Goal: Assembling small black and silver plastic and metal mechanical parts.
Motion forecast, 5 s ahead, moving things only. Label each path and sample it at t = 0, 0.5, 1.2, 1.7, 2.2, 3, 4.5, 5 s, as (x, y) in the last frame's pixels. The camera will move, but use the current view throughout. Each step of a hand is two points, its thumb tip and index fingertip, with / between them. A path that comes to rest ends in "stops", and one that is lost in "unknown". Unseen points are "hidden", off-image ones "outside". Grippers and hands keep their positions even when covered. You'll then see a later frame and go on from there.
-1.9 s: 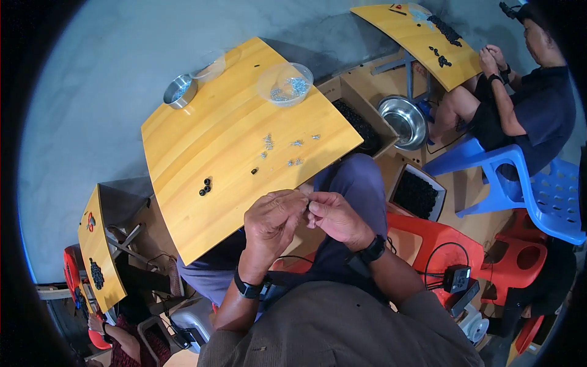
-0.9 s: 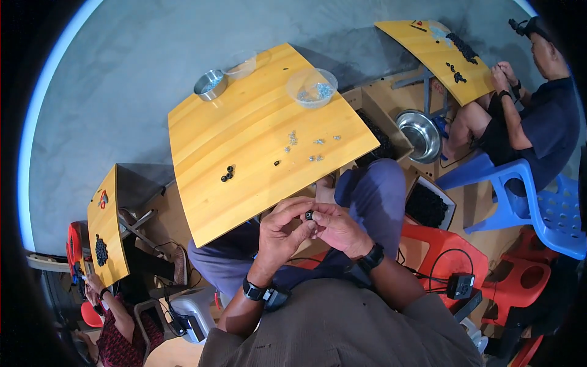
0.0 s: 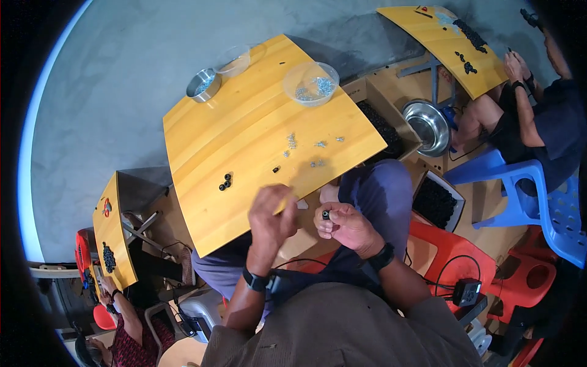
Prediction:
small black cylindrical housing: (326, 215) (326, 213) (311, 227) (309, 238) (311, 241) hidden hidden hidden
small black plastic insert: (276, 170) hidden hidden (300, 240) (303, 243) hidden hidden hidden
left hand: (294, 203)/(289, 193) (278, 183)/(276, 178) (301, 237)/(301, 226) (301, 245)/(298, 235) (304, 249)/(302, 239) (302, 250)/(302, 240) (312, 231)/(311, 238) (305, 228)/(307, 236)
right hand: (332, 213)/(318, 214) (335, 215)/(319, 214) (319, 228)/(304, 223) (317, 238)/(301, 235) (316, 241)/(301, 238) (307, 242)/(297, 240) (307, 245)/(304, 250) (299, 245)/(297, 251)

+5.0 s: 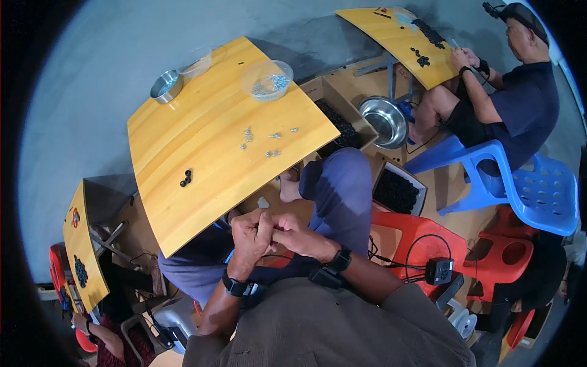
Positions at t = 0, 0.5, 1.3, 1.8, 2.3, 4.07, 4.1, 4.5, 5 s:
left hand: (266, 216)/(268, 225) (280, 212)/(281, 218) outside outside (191, 166)/(177, 165) (194, 170)/(192, 176) stops
right hand: (261, 234)/(260, 240) (274, 229)/(272, 235) (363, 102)/(356, 102) (349, 108)/(345, 112) (351, 112)/(349, 118) (355, 124)/(352, 123) (358, 126)/(354, 122) (348, 142)/(346, 143) (353, 130)/(354, 130)

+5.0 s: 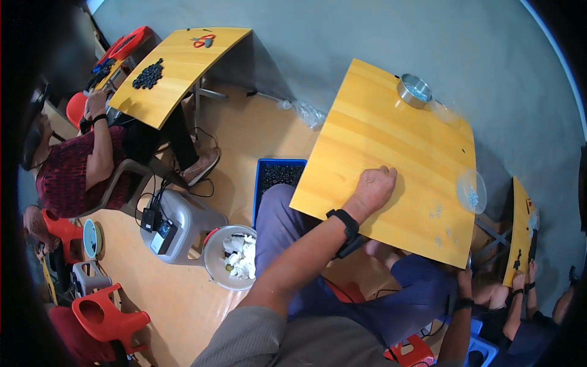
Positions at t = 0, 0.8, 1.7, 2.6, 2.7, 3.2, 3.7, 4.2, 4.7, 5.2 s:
left hand: (390, 181)/(384, 182) (255, 254)/(257, 260) (301, 292)/(292, 295) (307, 292)/(299, 295) (307, 292)/(299, 295) (301, 292)/(295, 296) (303, 293)/(297, 294) (302, 293)/(296, 295) (285, 275)/(284, 280) (249, 209)/(259, 220)
right hand: (455, 264)/(454, 263) (463, 271)/(465, 270) (461, 262)/(462, 261) (457, 267)/(458, 267) (459, 267)/(459, 267) (458, 260)/(458, 260) (463, 265)/(462, 265) (468, 268)/(466, 268) (469, 269)/(467, 269) (459, 273)/(458, 273)

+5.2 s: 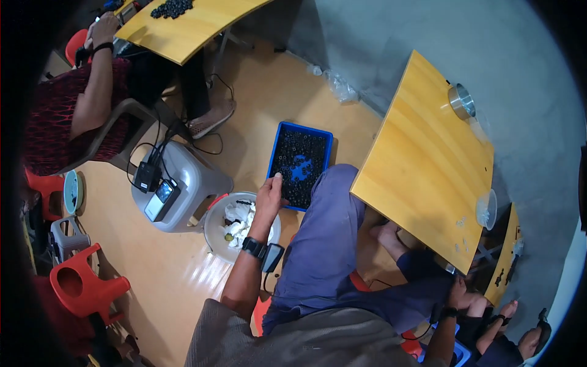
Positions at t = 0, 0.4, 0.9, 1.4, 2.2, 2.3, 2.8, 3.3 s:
left hand: (276, 178)/(284, 193) (287, 242)/(285, 243) (278, 173)/(277, 176) (252, 161)/(249, 162) (246, 165)/(243, 162) (251, 166)/(249, 161) (253, 164)/(252, 162) (280, 134)/(281, 136)
right hand: (454, 277)/(452, 276) (456, 281)/(456, 280) (458, 288)/(460, 286) (445, 307)/(454, 306) (427, 310)/(422, 312) (429, 316)/(425, 317) (429, 309)/(423, 314) (430, 310)/(426, 313)

